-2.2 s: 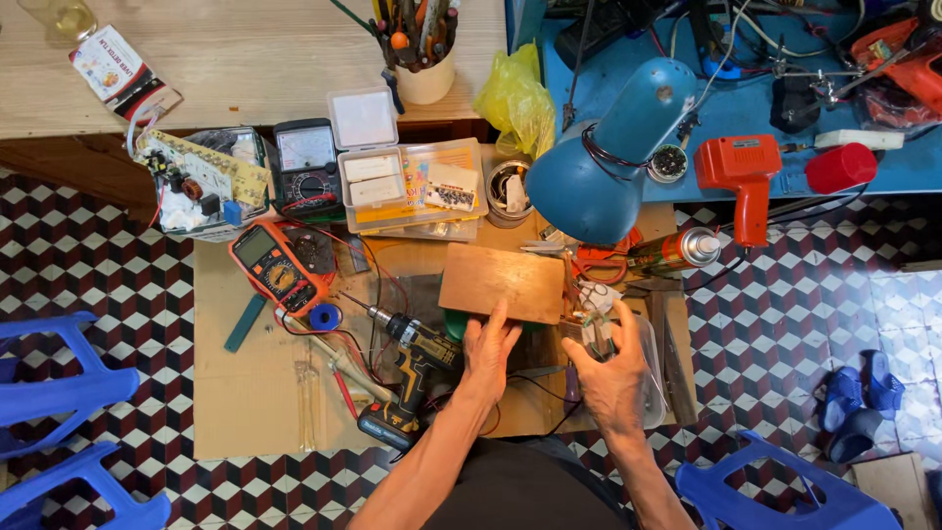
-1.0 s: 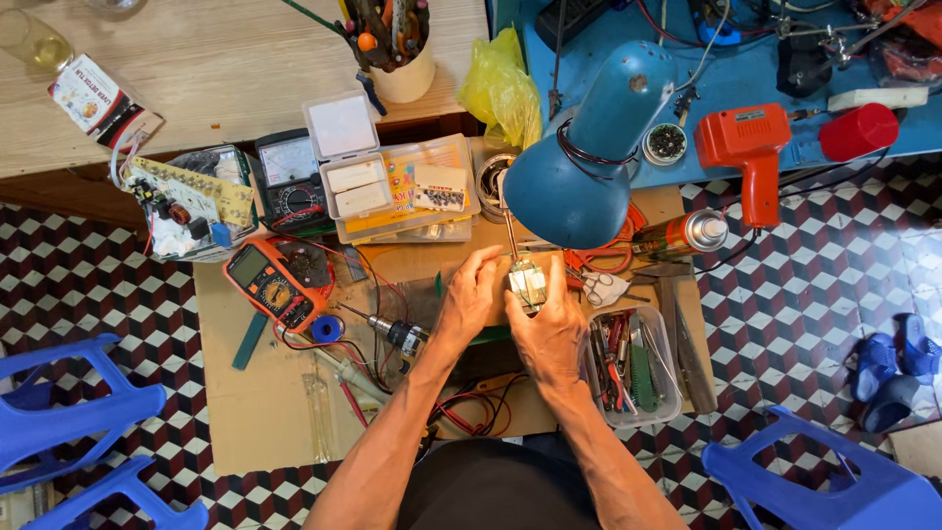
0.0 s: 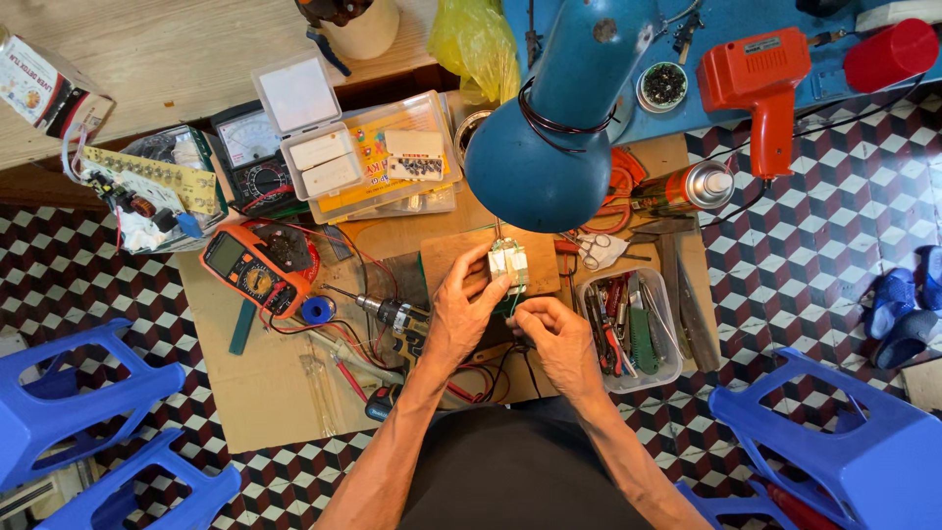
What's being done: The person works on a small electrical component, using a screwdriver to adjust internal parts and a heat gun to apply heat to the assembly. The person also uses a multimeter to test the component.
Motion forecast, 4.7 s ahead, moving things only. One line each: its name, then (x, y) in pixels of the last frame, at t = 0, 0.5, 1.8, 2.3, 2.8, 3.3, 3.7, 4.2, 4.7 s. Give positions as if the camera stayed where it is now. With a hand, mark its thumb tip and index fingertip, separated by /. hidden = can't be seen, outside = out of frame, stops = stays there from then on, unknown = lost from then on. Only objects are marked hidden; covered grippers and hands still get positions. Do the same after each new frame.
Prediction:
left hand: (505, 280)/(489, 245) (506, 268)/(494, 236) (493, 243)/(487, 230) (495, 245)/(486, 236) stops
right hand: (520, 315)/(517, 312) (546, 270)/(543, 263) (554, 265)/(552, 250) (519, 236)/(517, 211) (525, 240)/(523, 236) (529, 243)/(527, 240) stops

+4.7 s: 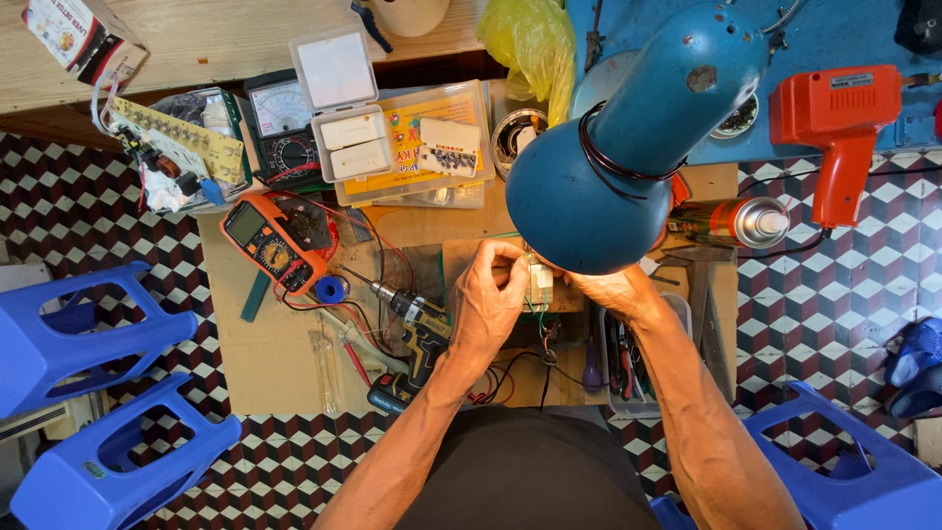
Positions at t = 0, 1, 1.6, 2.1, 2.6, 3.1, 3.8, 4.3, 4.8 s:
left hand: (522, 264)/(514, 257) (522, 260)/(514, 253) (524, 261)/(514, 254) (523, 261)/(515, 255) (523, 263)/(517, 257) (523, 261)/(517, 255) (531, 280)/(514, 255) (526, 283)/(510, 259) (525, 273)/(522, 259)
right hand: (555, 256)/(558, 256) (554, 251)/(555, 251) (551, 252)/(555, 252) (549, 251)/(551, 246) (545, 250)/(548, 243) (551, 248)/(549, 249) (586, 251)/(559, 232) (574, 254)/(544, 230) (557, 252)/(557, 251)

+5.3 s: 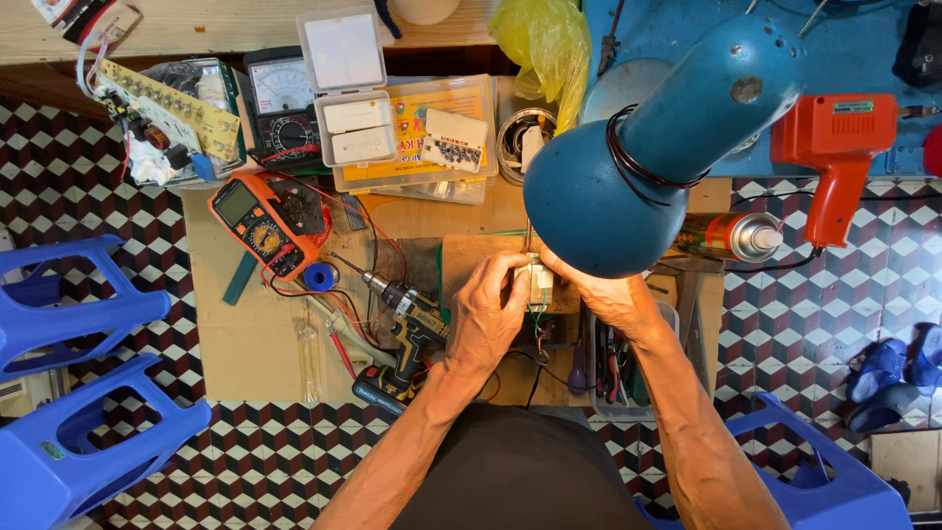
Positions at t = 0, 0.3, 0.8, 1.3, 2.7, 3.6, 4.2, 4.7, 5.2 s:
right hand: (568, 265)/(541, 247) (570, 262)/(540, 243) (560, 292)/(561, 287) (525, 304)/(536, 302) (523, 320)/(531, 320) (525, 313)/(527, 304) stops

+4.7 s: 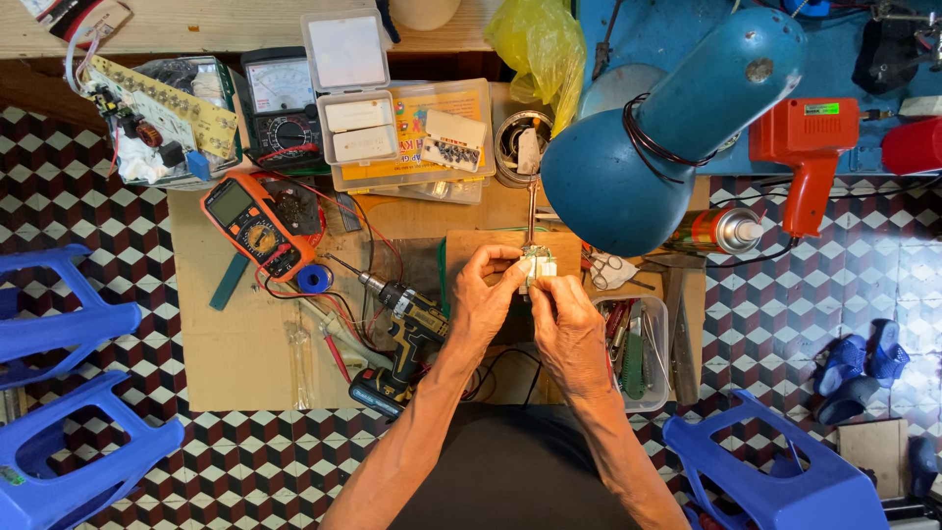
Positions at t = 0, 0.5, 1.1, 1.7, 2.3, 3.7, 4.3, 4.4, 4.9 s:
right hand: (535, 292)/(538, 285) (534, 290)/(537, 284) (533, 290)/(536, 284) (561, 236)/(561, 245) (548, 245)/(552, 257) (545, 239)/(545, 244) stops

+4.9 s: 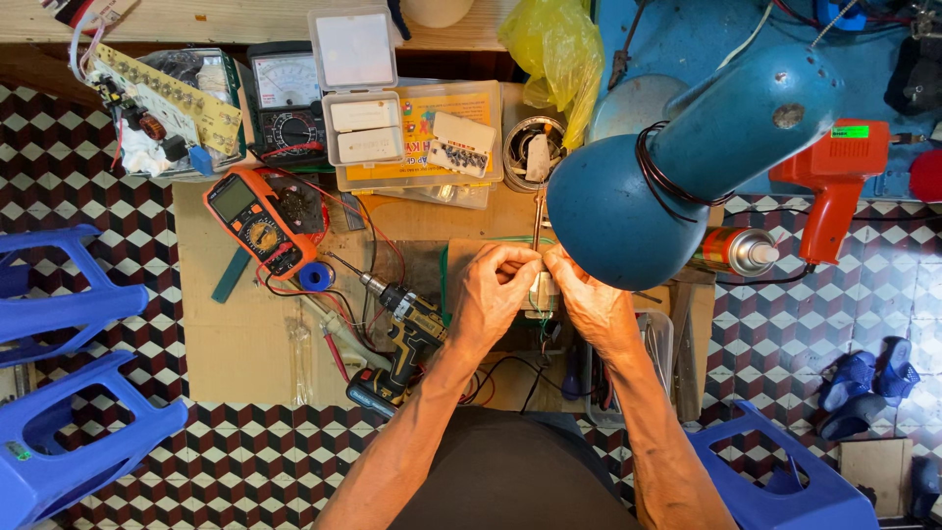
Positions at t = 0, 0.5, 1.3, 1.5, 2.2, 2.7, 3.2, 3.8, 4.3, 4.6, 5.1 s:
green-handled utility knife: (640, 379) (640, 379) (640, 379) (640, 379) (640, 379) (640, 379) (640, 379) (640, 379) (680, 396) (720, 391) (668, 364)
left hand: (536, 264)/(532, 260) (533, 263)/(531, 260) (534, 264)/(531, 261) (534, 264)/(529, 261) (535, 265)/(530, 260) (534, 264)/(529, 258) (532, 265)/(528, 259) (543, 289)/(522, 261) (573, 304)/(521, 260) (561, 301)/(537, 255) (559, 303)/(540, 258)
right hand: (551, 256)/(553, 262) (559, 263)/(554, 253) (562, 268)/(556, 259) (555, 269)/(553, 259) (569, 278)/(552, 262) (567, 265)/(562, 250) (577, 266)/(570, 252) (630, 359)/(649, 354) (637, 370)/(657, 347) (652, 350)/(637, 319) (598, 288)/(582, 301)

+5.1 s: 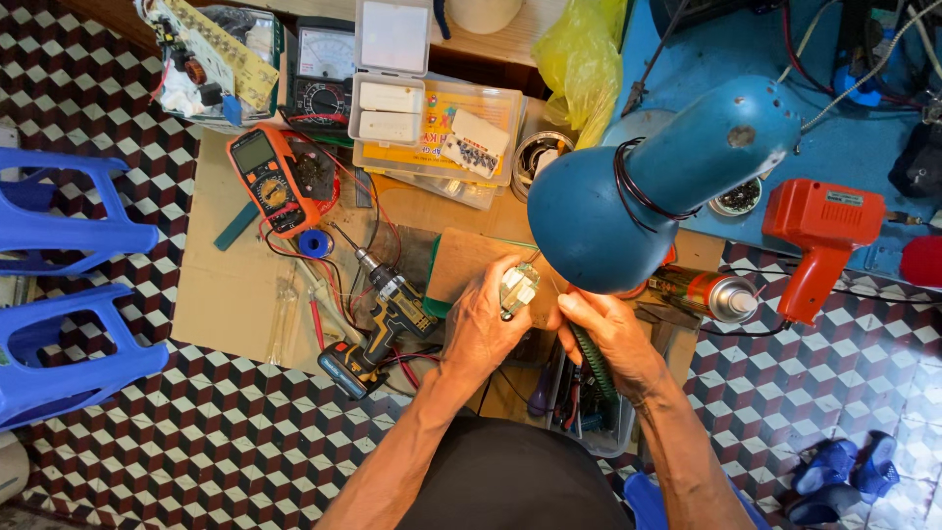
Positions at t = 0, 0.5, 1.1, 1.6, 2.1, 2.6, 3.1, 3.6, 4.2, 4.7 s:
green-handled utility knife: (590, 353) (570, 340) (567, 338) (567, 336) (563, 336) (558, 334) (528, 283) (520, 281) (523, 283) hidden
left hand: (525, 304)/(515, 257) (522, 304)/(517, 257) (520, 307)/(516, 258) (520, 306)/(516, 258) (519, 307)/(519, 255) (518, 306)/(518, 255) (526, 302)/(520, 265) (525, 303)/(519, 262) (520, 286)/(515, 268) (520, 281)/(516, 269)
right hand: (564, 296)/(551, 310) (553, 299)/(541, 272) (554, 297)/(542, 274) (560, 294)/(542, 272) (562, 296)/(544, 272) (567, 291)/(551, 271) (537, 276)/(537, 272) (537, 277)/(538, 275) (539, 278)/(537, 281) (540, 278)/(540, 288)

